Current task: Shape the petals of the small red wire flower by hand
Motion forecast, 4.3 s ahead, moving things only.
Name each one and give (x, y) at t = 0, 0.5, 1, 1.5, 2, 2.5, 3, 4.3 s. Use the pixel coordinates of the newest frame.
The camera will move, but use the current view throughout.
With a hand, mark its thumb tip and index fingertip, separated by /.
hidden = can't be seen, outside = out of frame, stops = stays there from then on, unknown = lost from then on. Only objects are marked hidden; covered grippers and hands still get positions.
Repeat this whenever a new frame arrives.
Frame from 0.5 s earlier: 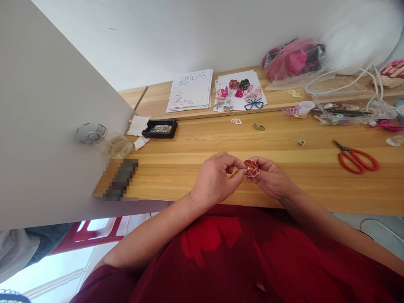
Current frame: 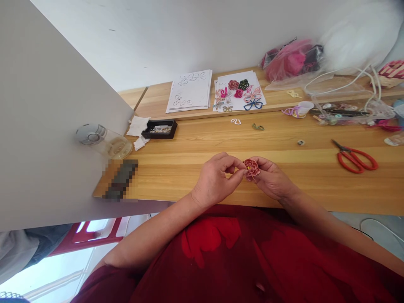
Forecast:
left hand: (245, 170)/(244, 171) (250, 171)/(250, 169) (246, 168)/(246, 161) (236, 165)/(240, 161) (237, 165)/(240, 165) (236, 165)/(241, 165) (236, 166)/(239, 166) (242, 169)/(241, 168)
right hand: (250, 170)/(250, 167) (249, 172)/(248, 169) (249, 170)/(246, 166) (247, 168)/(243, 162) (244, 169)/(240, 166) (243, 170)/(239, 168) (243, 170)/(240, 168) (248, 166)/(243, 163)

